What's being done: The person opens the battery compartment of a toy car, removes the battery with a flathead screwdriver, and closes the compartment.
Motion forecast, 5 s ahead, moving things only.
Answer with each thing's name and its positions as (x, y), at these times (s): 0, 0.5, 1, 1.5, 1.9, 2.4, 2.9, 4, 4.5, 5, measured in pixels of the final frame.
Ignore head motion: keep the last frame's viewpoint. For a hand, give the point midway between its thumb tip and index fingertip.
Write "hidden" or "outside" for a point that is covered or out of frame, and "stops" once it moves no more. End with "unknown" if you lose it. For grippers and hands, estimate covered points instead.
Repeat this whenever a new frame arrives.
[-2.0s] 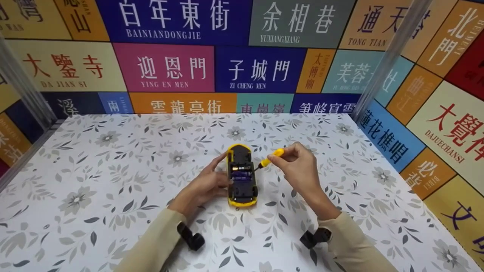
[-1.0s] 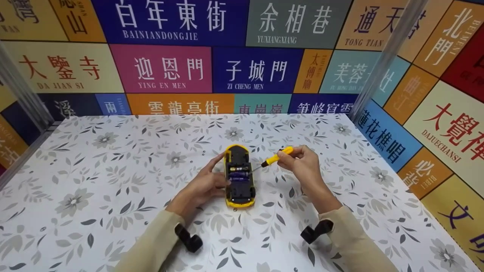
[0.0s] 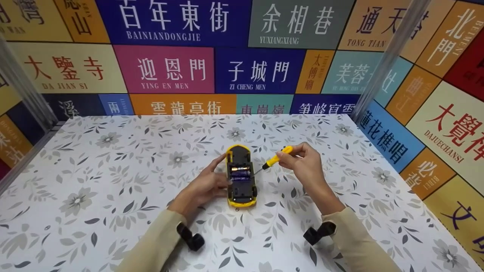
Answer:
yellow-handled screwdriver: (272, 161) (270, 162) (266, 165) (270, 163) (276, 163) (287, 155) (305, 148) (329, 152) (326, 157) (326, 158)
right hand: (287, 149) (283, 152) (276, 157) (284, 152) (290, 152) (301, 144) (320, 138) (344, 147) (342, 157) (341, 162)

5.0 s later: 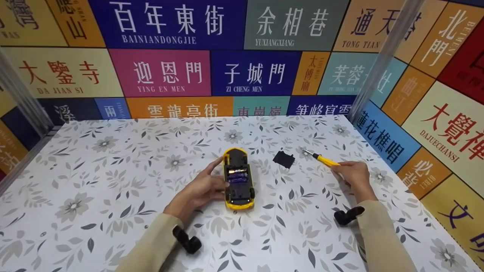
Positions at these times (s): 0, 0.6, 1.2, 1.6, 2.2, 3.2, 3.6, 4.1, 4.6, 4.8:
yellow toy car: (238, 179) (238, 179) (239, 179) (239, 179) (240, 179) (259, 189) (260, 189) (266, 175) (270, 164) (269, 161)
purple battery: (238, 180) (238, 180) (238, 180) (238, 180) (238, 180) (259, 190) (260, 191) (265, 174) (269, 162) (266, 161)
purple battery: (237, 175) (237, 175) (237, 175) (237, 175) (237, 175) (260, 186) (261, 186) (268, 171) (272, 159) (270, 158)
left hand: (231, 167) (231, 168) (231, 168) (231, 168) (233, 167) (253, 173) (251, 172) (246, 161) stops
right hand: (339, 163) (339, 163) (334, 157) (329, 153) (297, 151) (277, 155) (278, 155) (291, 148) (299, 145) (300, 145)

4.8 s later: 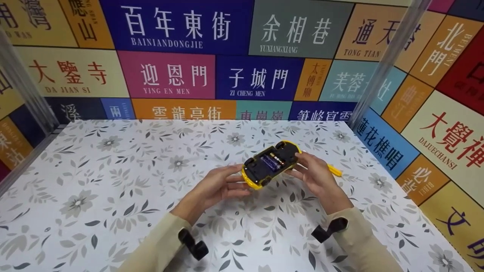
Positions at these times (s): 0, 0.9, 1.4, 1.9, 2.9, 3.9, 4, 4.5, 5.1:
yellow toy car: (271, 164) (258, 163) (254, 166) (255, 176) (255, 184) stops
purple battery: (268, 163) (252, 163) (248, 164) (249, 174) (249, 181) stops
purple battery: (272, 161) (257, 162) (253, 164) (254, 174) (255, 182) stops
left hand: (248, 163) (237, 157) (234, 158) (237, 168) (238, 174) stops
right hand: (302, 149) (289, 157) (283, 162) (287, 173) (287, 179) (270, 176) (266, 176) (259, 176) (253, 179)

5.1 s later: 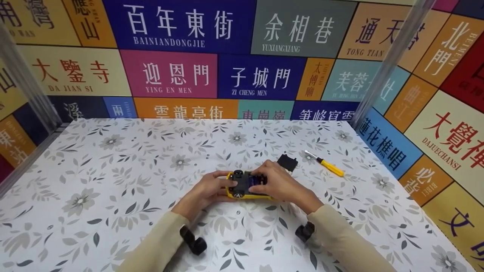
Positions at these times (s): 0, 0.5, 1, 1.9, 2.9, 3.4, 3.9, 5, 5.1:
purple battery: (251, 181) (252, 180) (252, 178) (252, 175) (257, 165) (280, 156) (297, 161) (312, 173) (312, 175)
right hand: (255, 179) (254, 177) (257, 181) (254, 164) (261, 159) (284, 148) (302, 152) (315, 165) (314, 167)

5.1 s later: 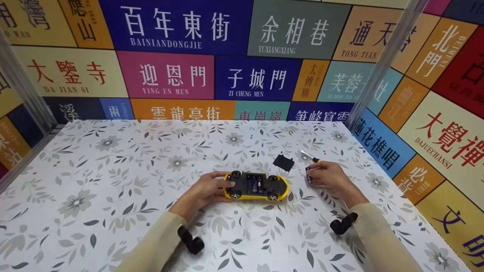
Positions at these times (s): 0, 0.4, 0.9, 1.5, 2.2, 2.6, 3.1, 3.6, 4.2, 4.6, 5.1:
right hand: (311, 166) (309, 170) (309, 171) (310, 171) (306, 173) (292, 175) (274, 176) (261, 181) (258, 183) (258, 181) (258, 179)

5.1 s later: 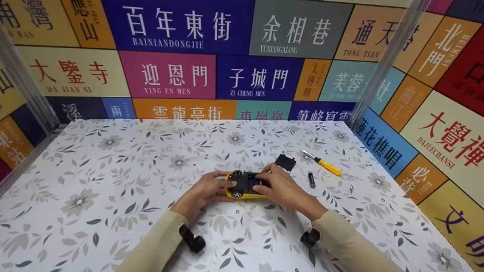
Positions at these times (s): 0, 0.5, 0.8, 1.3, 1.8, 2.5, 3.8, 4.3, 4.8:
purple battery: (256, 183) (257, 184) (257, 186) (259, 182) (260, 179) (267, 168) (312, 169) (323, 172) (323, 173)
right hand: (259, 179) (258, 182) (258, 185) (259, 177) (262, 173) (269, 160) (317, 158) (326, 160) (326, 161)

